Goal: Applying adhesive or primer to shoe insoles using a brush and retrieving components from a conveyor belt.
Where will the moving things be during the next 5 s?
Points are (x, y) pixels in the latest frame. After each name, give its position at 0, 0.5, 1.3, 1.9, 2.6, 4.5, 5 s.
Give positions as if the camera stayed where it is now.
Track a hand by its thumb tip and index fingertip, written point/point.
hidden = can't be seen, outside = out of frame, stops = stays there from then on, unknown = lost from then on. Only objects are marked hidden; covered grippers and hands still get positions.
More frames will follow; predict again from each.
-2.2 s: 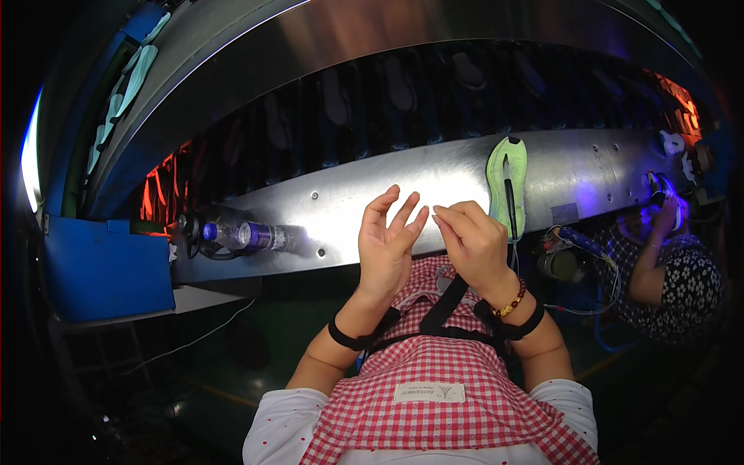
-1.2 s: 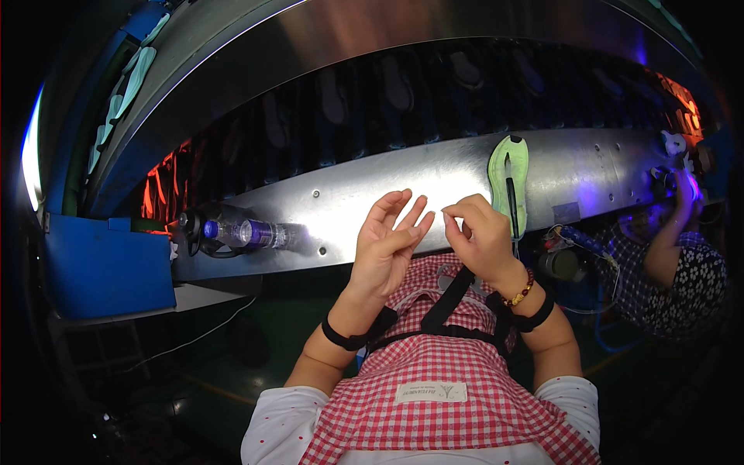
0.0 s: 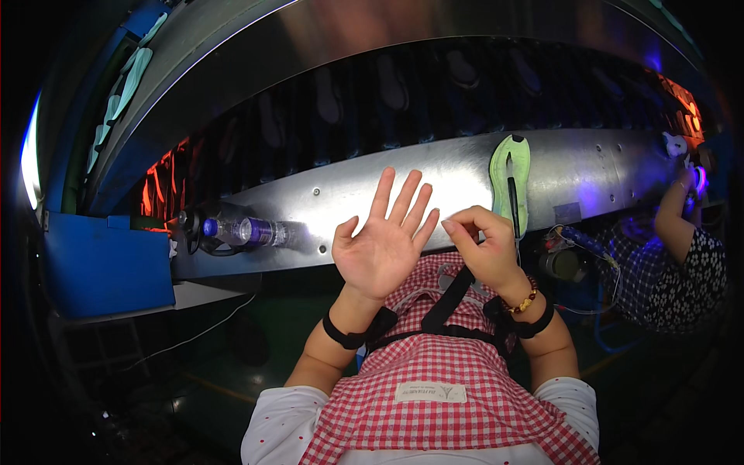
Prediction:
left hand: (359, 221)/(394, 168) (329, 205)/(402, 171) unknown
right hand: (446, 230)/(450, 226) (441, 243)/(436, 232) (429, 245)/(429, 238) (429, 250)/(428, 242) (444, 234)/(442, 223) (437, 229)/(436, 220) (437, 228)/(439, 221)

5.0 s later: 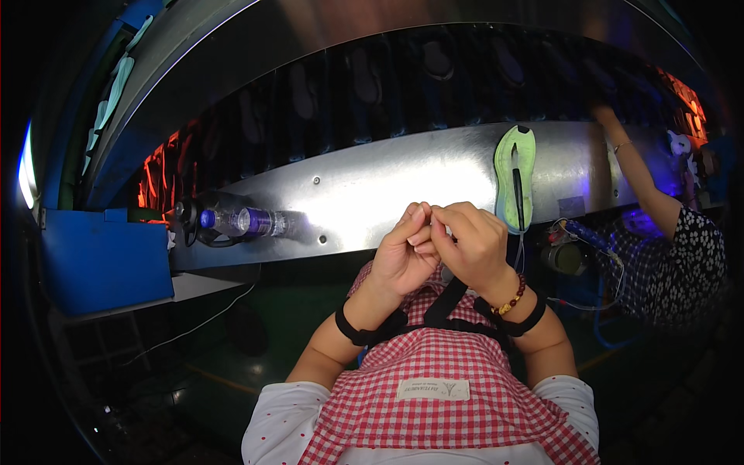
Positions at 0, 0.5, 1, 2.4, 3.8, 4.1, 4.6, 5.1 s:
black-handled glue brush with tube: (517, 189) (517, 189) (517, 189) (517, 189) (531, 190) (528, 197) (545, 173) (462, 190)
turquoise shoe sole: hidden hidden hidden hidden hidden outside (237, 29) (393, 183)
left hand: (416, 212)/(422, 210) (414, 211)/(417, 207) (411, 208)/(413, 205) (370, 165)/(378, 162) outside outside (212, 61)/(212, 49) (362, 187)/(408, 171)
right hand: (440, 223)/(442, 216) (444, 217)/(444, 211) (440, 218)/(440, 210) (505, 233)/(492, 252) (521, 196)/(522, 186) (516, 194)/(517, 186) (548, 180)/(547, 164) (476, 190)/(469, 174)

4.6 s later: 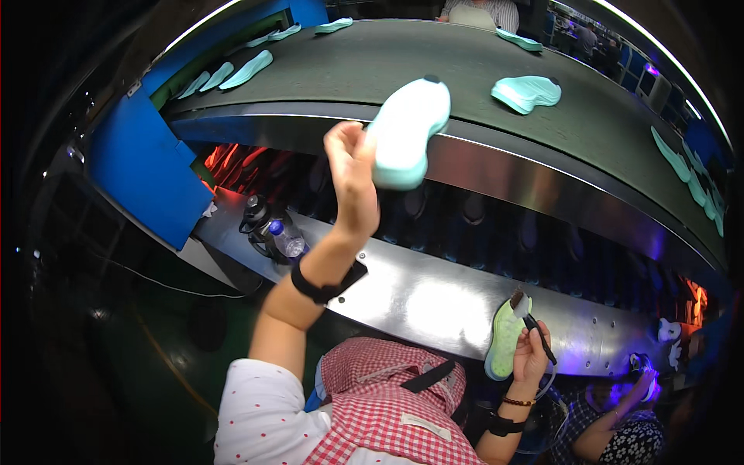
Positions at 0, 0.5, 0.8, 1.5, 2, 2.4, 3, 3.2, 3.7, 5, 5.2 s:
black-handled glue brush with tube: (534, 327) (473, 314) (460, 302) (444, 326) (456, 324) (454, 325) (452, 330) (467, 316) (462, 324) (462, 343) (480, 336)
turquoise shoe sole: (408, 131) (423, 289) (427, 305) (416, 294) (418, 303) (414, 288) (410, 280) (403, 269) (395, 258) (442, 306) (439, 301)
left hand: (384, 140)/(382, 128) (402, 280)/(437, 286) (394, 273)/(443, 279) (389, 270)/(427, 272) (388, 270)/(437, 277) (376, 262)/(428, 267) (366, 259)/(421, 258) (359, 251)/(420, 251) (347, 247)/(412, 236) (419, 285)/(438, 296) (409, 277)/(432, 292)
right hand: (534, 333)/(539, 322) (480, 319)/(481, 306) (464, 305)/(464, 296) (432, 328)/(434, 316) (448, 325)/(446, 312) (450, 331)/(448, 320) (453, 340)/(452, 324) (459, 337)/(460, 321) (463, 334)/(461, 320) (465, 357)/(463, 345) (470, 355)/(469, 343)

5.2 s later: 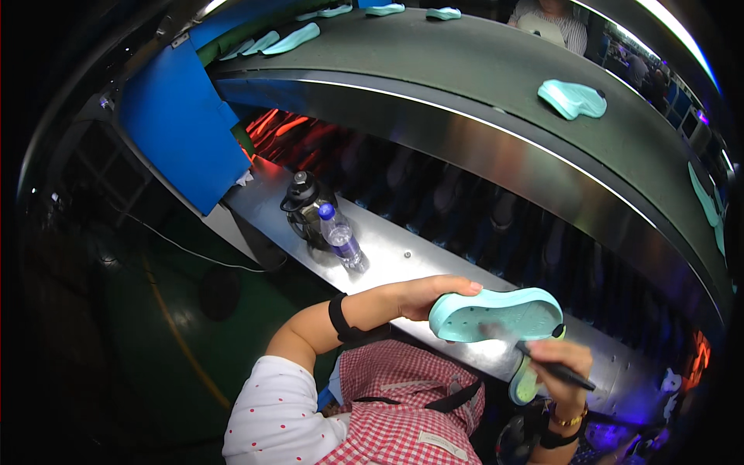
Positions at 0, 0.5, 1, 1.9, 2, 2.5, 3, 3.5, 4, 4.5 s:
black-handled glue brush with tube: (538, 356) (518, 385) (517, 330) (509, 365) (519, 337) (514, 366) (515, 337) (515, 341) (505, 359) (502, 378)
turquoise shoe sole: (496, 316) (480, 308) (469, 313) (465, 286) (469, 283) (460, 276) (473, 265) (490, 264) (497, 263) (504, 262)
left hand: (475, 287)/(488, 306) (446, 264)/(472, 287) (440, 267)/(494, 288) (424, 250)/(487, 260) (425, 248)/(488, 256) (419, 242)/(482, 250) (434, 248)/(491, 247) (451, 264)/(498, 261) (454, 260)/(505, 262) (464, 248)/(511, 259)
right hand: (519, 374)/(524, 362) (508, 390)/(513, 377) (504, 333)/(509, 321) (501, 360)/(502, 347) (510, 350)/(512, 334) (501, 371)/(504, 355) (518, 342)/(516, 330) (510, 343)/(511, 329) (499, 361)/(502, 346) (495, 386)/(499, 370)

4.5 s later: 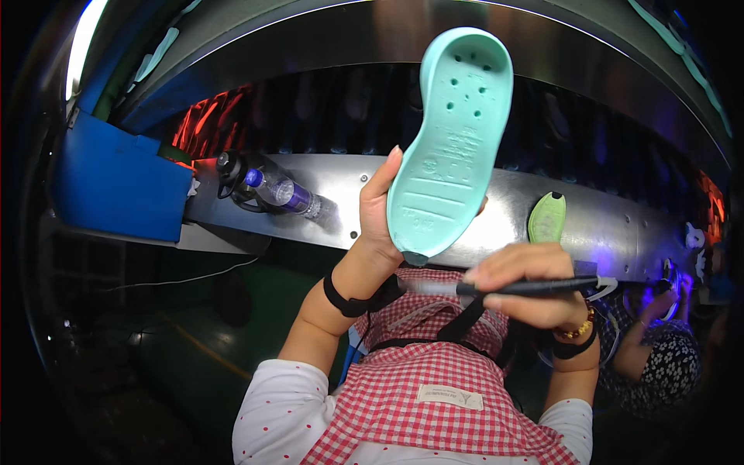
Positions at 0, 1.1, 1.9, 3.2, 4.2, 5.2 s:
black-handled glue brush with tube: (498, 287) (533, 215) (550, 223) (498, 199) (496, 277) (511, 286)
turquoise shoe sole: (451, 145) (479, 211) (214, 11) stops
turquoise shoe sole: outside outside outside (448, 230) (421, 204) (488, 205)
left hand: (392, 148)/(456, 139) (447, 195)/(479, 205) outside (404, 196)/(466, 198) (368, 181)/(439, 177) (438, 188)/(473, 197)
right hand: (493, 299)/(489, 279) (533, 222)/(526, 207) (563, 229)/(558, 214) (494, 201)/(493, 189) (481, 291)/(473, 276) (500, 296)/(491, 278)

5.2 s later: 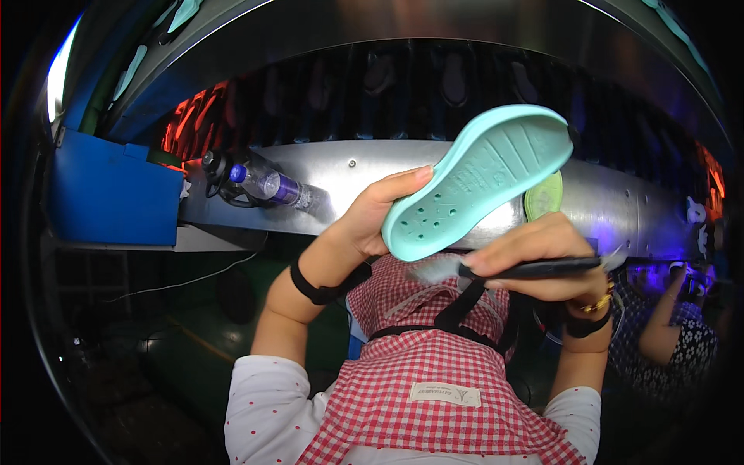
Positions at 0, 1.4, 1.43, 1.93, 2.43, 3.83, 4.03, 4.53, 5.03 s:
black-handled glue brush with tube: (506, 269) (479, 274) (488, 257) (485, 273) (493, 231) (522, 257) (508, 217) (568, 195) (557, 210)
turquoise shoe sole: (477, 180) (397, 189) (401, 191) (386, 169) (410, 135) (449, 196) (473, 188) (337, 58) outside
left hand: (419, 165)/(459, 173) (336, 161)/(411, 144) (338, 160)/(415, 143) (312, 149)/(394, 115) (352, 155)/(413, 125) (435, 173)/(456, 177) (434, 166)/(471, 180) (253, 74)/(329, 45) outside
right hand: (494, 280)/(482, 261) (467, 281)/(461, 266) (468, 266)/(463, 249) (481, 278)/(470, 260) (478, 250)/(473, 229) (517, 263)/(504, 247) (515, 228)/(508, 204) (584, 209)/(575, 190) (565, 213)/(557, 200)

